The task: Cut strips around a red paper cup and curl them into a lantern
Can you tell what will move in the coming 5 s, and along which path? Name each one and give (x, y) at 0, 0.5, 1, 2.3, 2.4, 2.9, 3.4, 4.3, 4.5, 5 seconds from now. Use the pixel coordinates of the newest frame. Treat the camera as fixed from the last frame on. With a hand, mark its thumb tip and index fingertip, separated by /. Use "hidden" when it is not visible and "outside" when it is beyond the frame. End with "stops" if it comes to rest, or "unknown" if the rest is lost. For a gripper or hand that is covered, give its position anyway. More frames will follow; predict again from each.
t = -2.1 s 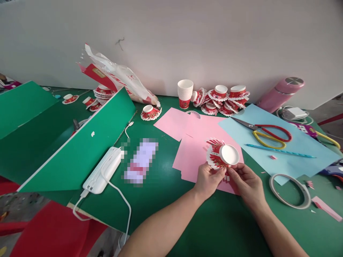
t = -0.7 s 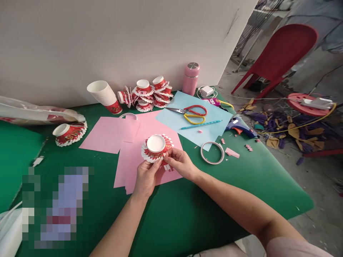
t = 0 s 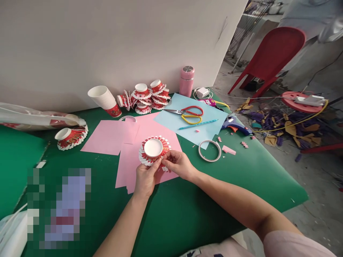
red and white fringed paper cup: (154, 151) (154, 150) (154, 150) (145, 154) (146, 154) (148, 155) (151, 155) (153, 155) (154, 155) (156, 155)
left hand: (161, 158)/(160, 155) (160, 158)/(160, 153) (160, 158)/(160, 155) (154, 159)/(152, 158) (155, 159)/(152, 158) (157, 159)/(155, 156) (159, 160)/(157, 157) (161, 162)/(160, 154) (161, 162)/(160, 156) (163, 164)/(163, 156)
right hand: (159, 161)/(164, 162) (159, 161)/(164, 162) (159, 161)/(163, 161) (157, 169)/(158, 168) (157, 169)/(157, 168) (161, 163)/(160, 166) (161, 160)/(164, 164) (160, 161)/(165, 160) (160, 161)/(166, 162) (162, 162)/(167, 165)

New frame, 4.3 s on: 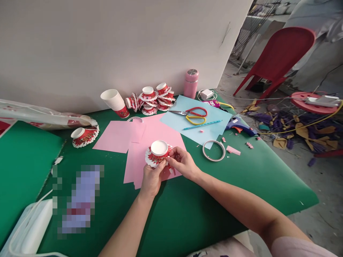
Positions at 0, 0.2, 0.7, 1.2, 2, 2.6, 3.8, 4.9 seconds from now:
red and white fringed paper cup: (159, 153) (160, 152) (162, 153) (165, 148) (165, 153) (164, 154) (152, 154) (158, 155)
left hand: (166, 159)/(165, 152) (166, 159)/(165, 154) (168, 161)/(168, 154) (170, 161)/(170, 158) (168, 166)/(170, 161) (170, 165)/(170, 159) (158, 159)/(157, 153) (166, 163)/(167, 157)
right hand: (166, 158)/(170, 158) (165, 158)/(171, 159) (168, 159)/(172, 163) (169, 153)/(174, 158) (171, 160)/(176, 164) (170, 160)/(175, 166) (171, 164)/(168, 161) (172, 155)/(172, 157)

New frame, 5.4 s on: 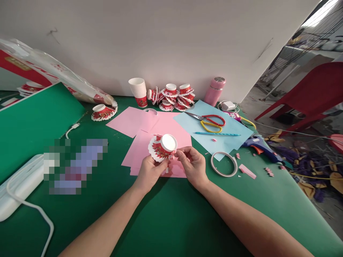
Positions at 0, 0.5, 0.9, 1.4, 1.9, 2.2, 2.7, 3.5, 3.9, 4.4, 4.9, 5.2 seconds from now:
red and white fringed paper cup: (165, 147) (162, 146) (162, 143) (160, 141) (164, 142) (164, 142) (163, 146) (161, 150) (157, 149) (156, 149) (157, 151) (158, 151)
left hand: (172, 158)/(172, 154) (168, 154)/(167, 151) (165, 152)/(166, 150) (164, 151)/(163, 151) (167, 155)/(168, 152) (169, 155)/(170, 153) (170, 157)/(170, 156) (171, 157)/(167, 155) (167, 154)/(162, 154) (166, 153)/(162, 150) (167, 156)/(163, 149) (168, 157)/(164, 150)
right hand: (177, 151)/(177, 155) (170, 162)/(168, 163) (168, 164)/(166, 163) (168, 165)/(166, 163) (172, 155)/(170, 160) (171, 157)/(170, 163) (171, 159)/(170, 165) (169, 162)/(171, 169) (170, 162)/(169, 161) (167, 167)/(164, 165) (169, 165)/(168, 165) (170, 161)/(170, 165)

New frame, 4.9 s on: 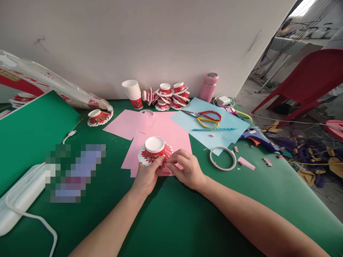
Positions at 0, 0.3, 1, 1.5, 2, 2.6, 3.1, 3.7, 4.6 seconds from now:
red and white fringed paper cup: (155, 151) (156, 151) (157, 151) (159, 152) (163, 149) (168, 144) (169, 143) (168, 144) (163, 150)
left hand: (165, 154)/(161, 148) (166, 156)/(162, 149) (168, 157)/(164, 150) (168, 158)/(166, 147) (170, 158)/(170, 150) (171, 159)/(172, 161) (170, 157)/(171, 161) (168, 156)/(168, 162) (169, 157)/(170, 151)
right hand: (167, 163)/(167, 164) (168, 160)/(169, 163) (166, 157)/(169, 162) (167, 157)/(169, 163) (170, 154)/(174, 160) (175, 149)/(178, 156) (175, 149)/(178, 156) (174, 150)/(178, 157) (170, 155)/(173, 161)

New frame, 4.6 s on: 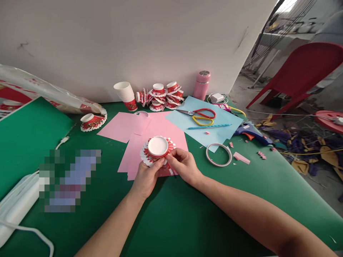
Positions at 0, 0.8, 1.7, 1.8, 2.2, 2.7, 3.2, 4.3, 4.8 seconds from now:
red and white fringed paper cup: (158, 151) (157, 149) (161, 147) (161, 147) (161, 147) (161, 147) (151, 145) (156, 148) (154, 149)
left hand: (165, 158)/(165, 151) (166, 157)/(166, 153) (168, 160)/(168, 157) (167, 160)/(168, 155) (166, 158)/(168, 155) (167, 159)/(168, 155) (158, 153)/(157, 152) (162, 155)/(163, 149) (163, 156)/(164, 150)
right hand: (165, 156)/(169, 161) (166, 153)/(169, 160) (167, 153)/(172, 159) (168, 153)/(172, 160) (167, 152)/(171, 159) (166, 154)/(170, 161) (173, 149)/(172, 151) (171, 151)/(170, 153) (168, 155)/(167, 157)

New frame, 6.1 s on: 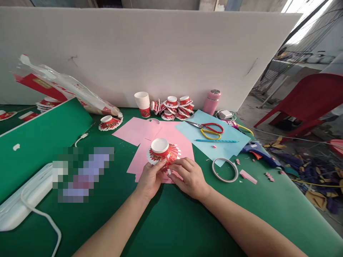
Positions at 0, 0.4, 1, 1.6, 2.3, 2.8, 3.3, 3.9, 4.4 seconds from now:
left hand: (167, 158)/(167, 156) (170, 161)/(169, 158) (170, 160)/(171, 158) (170, 160)/(170, 159) (171, 160)/(168, 158) (172, 164)/(169, 163) (168, 159)/(165, 157) (169, 160)/(166, 157) (171, 161)/(168, 158)
right hand: (170, 172)/(167, 169) (172, 170)/(170, 168) (174, 170)/(171, 168) (175, 170)/(170, 168) (172, 174)/(168, 170) (180, 164)/(179, 159) (169, 176)/(166, 172) (170, 175)/(167, 172) (173, 169)/(172, 170)

